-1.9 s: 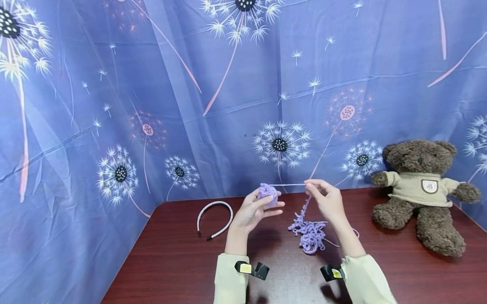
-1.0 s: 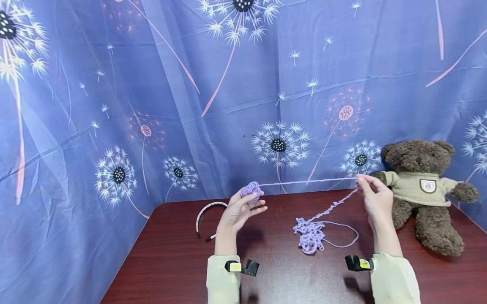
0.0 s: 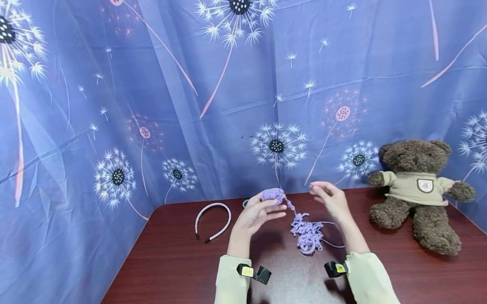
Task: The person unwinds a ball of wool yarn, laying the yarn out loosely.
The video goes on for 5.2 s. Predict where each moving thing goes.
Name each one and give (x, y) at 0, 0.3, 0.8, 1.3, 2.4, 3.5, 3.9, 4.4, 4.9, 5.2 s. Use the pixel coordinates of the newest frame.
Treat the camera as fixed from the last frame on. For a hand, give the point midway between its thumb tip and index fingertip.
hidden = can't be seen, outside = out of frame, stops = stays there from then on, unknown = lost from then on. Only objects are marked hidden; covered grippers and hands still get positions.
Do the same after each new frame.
purple yarn ball: (273, 197) (278, 200) (276, 199) (274, 202) (255, 194) (259, 195) (270, 198) (273, 201) (269, 201) (265, 201)
left hand: (280, 197) (286, 200) (283, 199) (279, 199) (257, 190) (261, 190) (272, 192) (279, 193) (275, 194) (270, 194)
right hand: (313, 186) (288, 194) (298, 195) (316, 185) (344, 181) (352, 181) (294, 191) (285, 205) (300, 199) (312, 191)

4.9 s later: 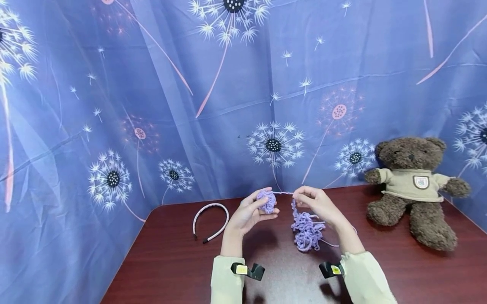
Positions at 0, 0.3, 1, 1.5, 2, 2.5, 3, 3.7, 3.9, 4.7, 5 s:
purple yarn ball: (266, 201) (262, 201) (258, 193) (252, 197) (248, 196) (245, 193) (243, 195) (260, 197) (261, 198) (251, 196) (248, 196)
left hand: (273, 194) (268, 194) (258, 194) (254, 192) (253, 192) (249, 189) (248, 191) (265, 193) (266, 193) (256, 192) (254, 192)
right hand: (297, 198) (310, 190) (327, 185) (342, 183) (355, 182) (362, 180) (364, 180) (304, 188) (278, 204) (305, 193) (320, 187)

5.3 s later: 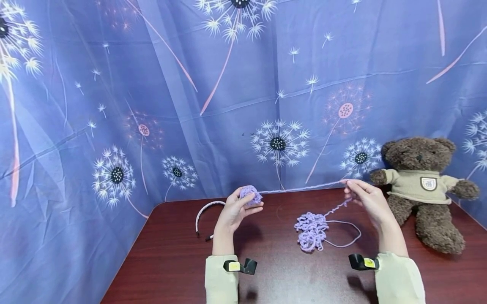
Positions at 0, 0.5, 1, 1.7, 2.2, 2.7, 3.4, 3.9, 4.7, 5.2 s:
purple yarn ball: (250, 196) (251, 198) (245, 196) (244, 197) (258, 199) (266, 202) (266, 203) (257, 193) (245, 189) (253, 191)
left hand: (256, 192) (258, 192) (250, 190) (248, 190) (263, 193) (274, 196) (273, 200) (265, 195) (246, 187) (254, 191)
right hand: (347, 183) (367, 180) (374, 181) (376, 183) (341, 182) unknown

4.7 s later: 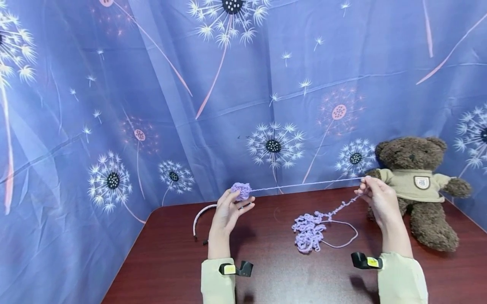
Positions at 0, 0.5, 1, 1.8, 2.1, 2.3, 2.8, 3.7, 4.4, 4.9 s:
purple yarn ball: (241, 192) (249, 193) (256, 194) (265, 194) (259, 193) (253, 193) (248, 193) (251, 197) (246, 200) (246, 195)
left hand: (242, 190) (250, 193) (257, 194) (266, 194) (260, 193) (255, 192) (249, 192) (248, 197) (245, 196) (244, 192)
right hand: (366, 179) (356, 183) (319, 184) (285, 199) (301, 189) (312, 184) (340, 179) (355, 177) (368, 176) (350, 177)

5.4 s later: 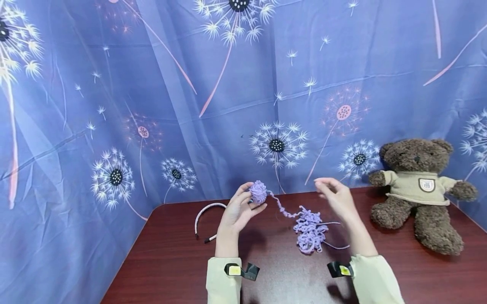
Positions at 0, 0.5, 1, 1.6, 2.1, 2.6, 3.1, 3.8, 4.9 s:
purple yarn ball: (258, 193) (274, 201) (271, 203) (264, 198) (260, 199) (248, 200) (254, 205) (248, 198) (239, 190)
left hand: (254, 189) (284, 197) (284, 198) (272, 198) (270, 196) (258, 196) (264, 206) (255, 201) (242, 189)
right hand: (317, 182) (284, 198) (282, 204) (306, 189) (333, 180) (361, 179) (369, 178) (381, 179) (384, 181)

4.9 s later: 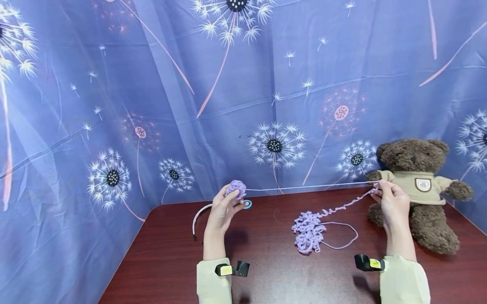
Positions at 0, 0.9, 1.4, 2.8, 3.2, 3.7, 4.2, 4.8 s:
purple yarn ball: (237, 190) (227, 192) (221, 196) (257, 196) (259, 198) (258, 200) (259, 196) (253, 200)
left hand: (240, 189) (229, 189) (220, 187) (263, 190) (266, 192) (261, 197) (254, 195) (249, 196)
right hand: (381, 181) (386, 184) (388, 183) (287, 192) (282, 197) (312, 184) (320, 181) (347, 177)

